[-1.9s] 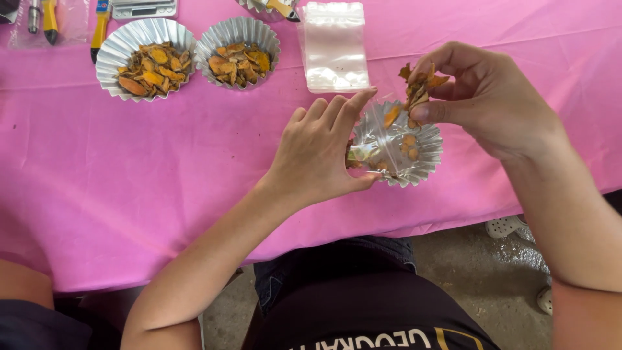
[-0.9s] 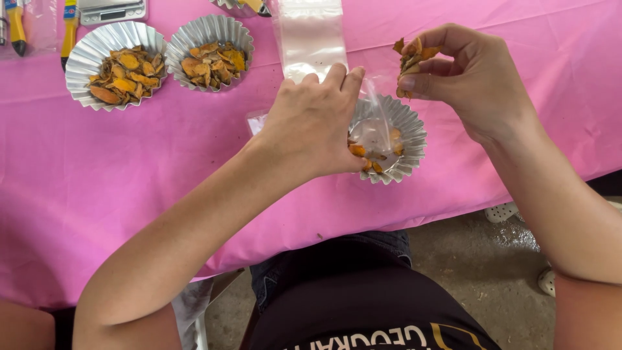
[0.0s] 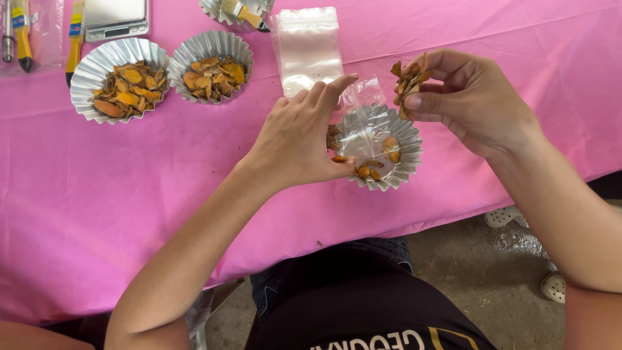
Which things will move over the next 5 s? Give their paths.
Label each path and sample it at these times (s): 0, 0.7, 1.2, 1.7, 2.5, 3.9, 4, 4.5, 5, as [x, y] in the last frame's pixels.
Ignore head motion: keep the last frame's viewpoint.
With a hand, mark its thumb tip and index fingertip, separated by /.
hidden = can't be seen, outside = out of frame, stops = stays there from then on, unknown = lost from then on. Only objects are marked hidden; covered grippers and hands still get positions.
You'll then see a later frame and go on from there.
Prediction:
clear zip bag of dried turmeric slices: [356, 128] [355, 131] [356, 128] [357, 133] [361, 139] [347, 136] [330, 131] [224, 110] [221, 147]
handful of dried turmeric slices: [409, 85] [401, 80] [397, 100] [396, 108] [365, 137] [352, 136] hidden hidden hidden
left hand: [356, 168]/[354, 80] [363, 167]/[353, 82] [369, 160]/[342, 75] [367, 164]/[344, 81] [368, 168]/[347, 88] [371, 172]/[341, 78] [364, 161]/[320, 68] [261, 110]/[216, 55] [215, 160]/[252, 73]
right hand: [404, 103]/[404, 80] [391, 97]/[399, 70] [392, 117]/[389, 90] [398, 125]/[386, 105] [380, 127]/[368, 111] [381, 96]/[359, 93] [401, 71]/[377, 72] [341, 214]/[311, 207] [346, 200]/[322, 201]

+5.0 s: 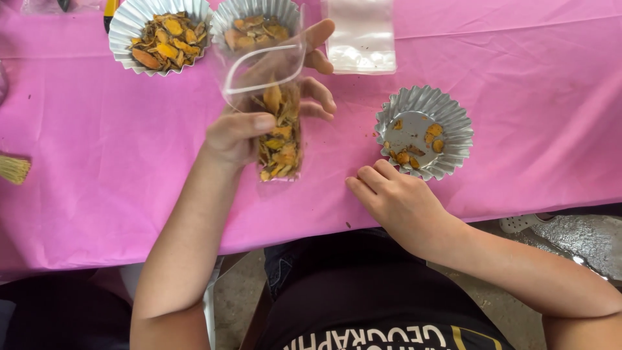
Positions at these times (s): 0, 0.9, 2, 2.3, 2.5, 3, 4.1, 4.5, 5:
clear zip bag of dried turmeric slices: [274, 112] [333, 106] [368, 132] [377, 134] [376, 135] [386, 136] [387, 126] [386, 118] [389, 132]
small pinch of dried turmeric slices: hidden hidden hidden hidden hidden hidden [471, 100] [455, 95] [453, 108]
left hand: [269, 125]/[316, 34] [361, 147]/[309, 46] [386, 168]/[362, 71] [381, 164]/[368, 78] [381, 163]/[367, 79] [390, 163]/[373, 82] [397, 176]/[378, 89] [399, 171]/[374, 84] [386, 166]/[374, 95]
right hand: [382, 186]/[357, 184] [433, 132]/[406, 121] [431, 130]/[407, 115] [423, 137]/[404, 143] [416, 136]/[402, 135] [425, 162]/[388, 177] [475, 115]/[463, 93] [461, 103]/[451, 79] [459, 113]/[445, 93]

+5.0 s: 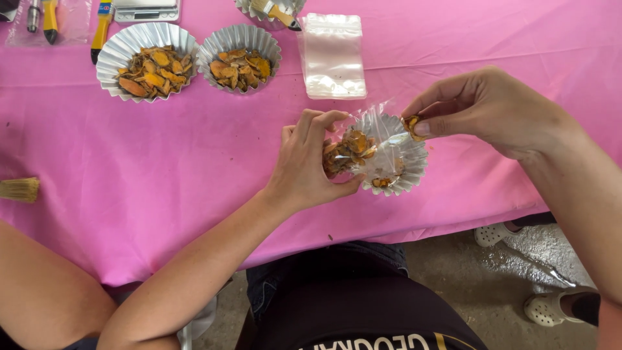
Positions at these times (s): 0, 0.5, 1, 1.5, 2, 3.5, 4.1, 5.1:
clear zip bag of dried turmeric slices: [362, 149] [363, 153] [349, 141] [333, 148] [377, 72] [386, 91] [376, 129] [355, 131]
small pinch of dried turmeric slices: [414, 126] [411, 134] [372, 136] hidden hidden hidden hidden hidden
left hand: [362, 181]/[346, 117] [359, 183]/[344, 124] [361, 172]/[338, 104] [360, 177]/[332, 96] [318, 114]/[303, 91] [335, 124]/[325, 125] [338, 136]/[346, 125] [318, 120]/[322, 127]
right hand: [419, 131]/[407, 114] [412, 137]/[401, 122] [390, 116]/[367, 114] [355, 153]/[331, 135] [432, 44]/[392, 24] [432, 74]/[421, 76] [424, 92]/[382, 99] [402, 143]/[358, 135]

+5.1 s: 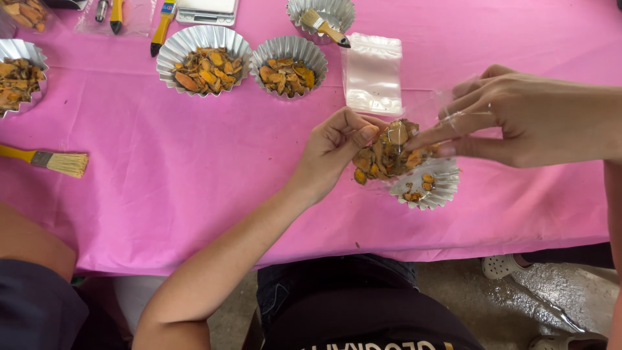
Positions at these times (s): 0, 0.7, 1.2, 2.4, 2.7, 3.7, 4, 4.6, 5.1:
clear zip bag of dried turmeric slices: [403, 144] [371, 93] [379, 93] [396, 95] [391, 110] [376, 132] [388, 109] [364, 109] [410, 87]
left hand: [370, 130]/[372, 137] [374, 136]/[347, 98] [368, 131]/[357, 103] [362, 115]/[363, 113] [375, 115]/[325, 53] [386, 122]/[381, 122] [344, 88]/[361, 86] [350, 93]/[353, 106] [402, 131]/[403, 113]
right hand: [448, 160]/[404, 148] [444, 85]/[443, 88] [423, 110]/[419, 117] [451, 98]/[439, 108] [451, 89]/[444, 100] [409, 111]/[399, 120] [415, 129]/[451, 50] [417, 104]/[396, 88] [440, 88]/[409, 70]

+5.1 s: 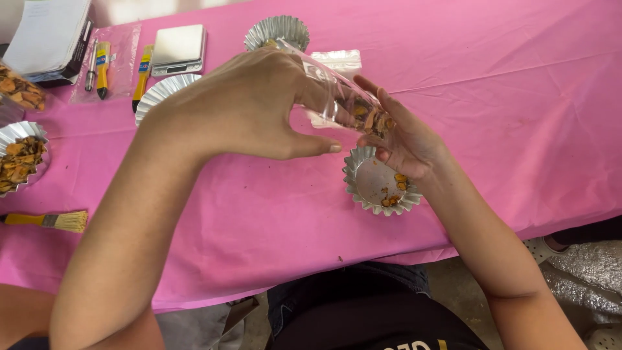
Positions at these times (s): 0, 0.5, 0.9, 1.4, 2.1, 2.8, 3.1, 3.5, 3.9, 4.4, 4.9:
clear zip bag of dried turmeric slices: [345, 99] [331, 124] [320, 136] [356, 149] [375, 158] [431, 139] [423, 141] [433, 156] [424, 161] [408, 140] [407, 139]
left hand: [329, 146]/[332, 127] [293, 153]/[336, 142] [292, 145]/[310, 149] [338, 142]/[357, 133] [455, 122]/[396, 110] [447, 98]/[418, 75] [377, 122]/[389, 123] [374, 155]/[393, 152] [356, 143]/[377, 165] [327, 98]/[419, 118] [347, 117]/[373, 144]
right hand: [381, 92]/[356, 79] [380, 158]/[354, 98] [373, 153]/[335, 119] [398, 146]/[325, 150] [395, 174]/[356, 144] [498, 130]/[371, 157] [490, 129]/[361, 153] [465, 129]/[366, 149] [450, 123]/[371, 139] [458, 119]/[387, 91] [443, 131]/[367, 117]

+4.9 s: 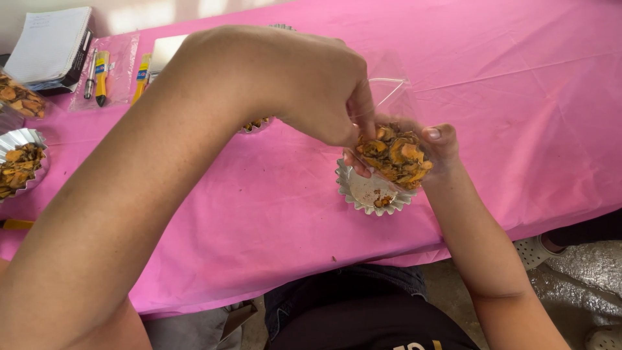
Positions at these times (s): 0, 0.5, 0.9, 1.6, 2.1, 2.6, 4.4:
clear zip bag of dried turmeric slices: [394, 144] [390, 118] [359, 113] [323, 184] [314, 159] [324, 156] [325, 155]
fluted metal tin with a few turmeric slices: [375, 180] [375, 180] [375, 180] [382, 177] [387, 106] [409, 60] hidden
left hand: [335, 124]/[361, 150] [409, 90]/[396, 24] [390, 160]/[333, 66] [325, 187]/[319, 147] [339, 201]/[309, 134] [346, 193]/[308, 136] [350, 176]/[302, 121]
right hand: [429, 137]/[357, 124] [414, 160]/[375, 81] [359, 166]/[351, 74] [407, 155]/[400, 153] [440, 89]/[425, 76] [493, 27]/[501, 64] unknown

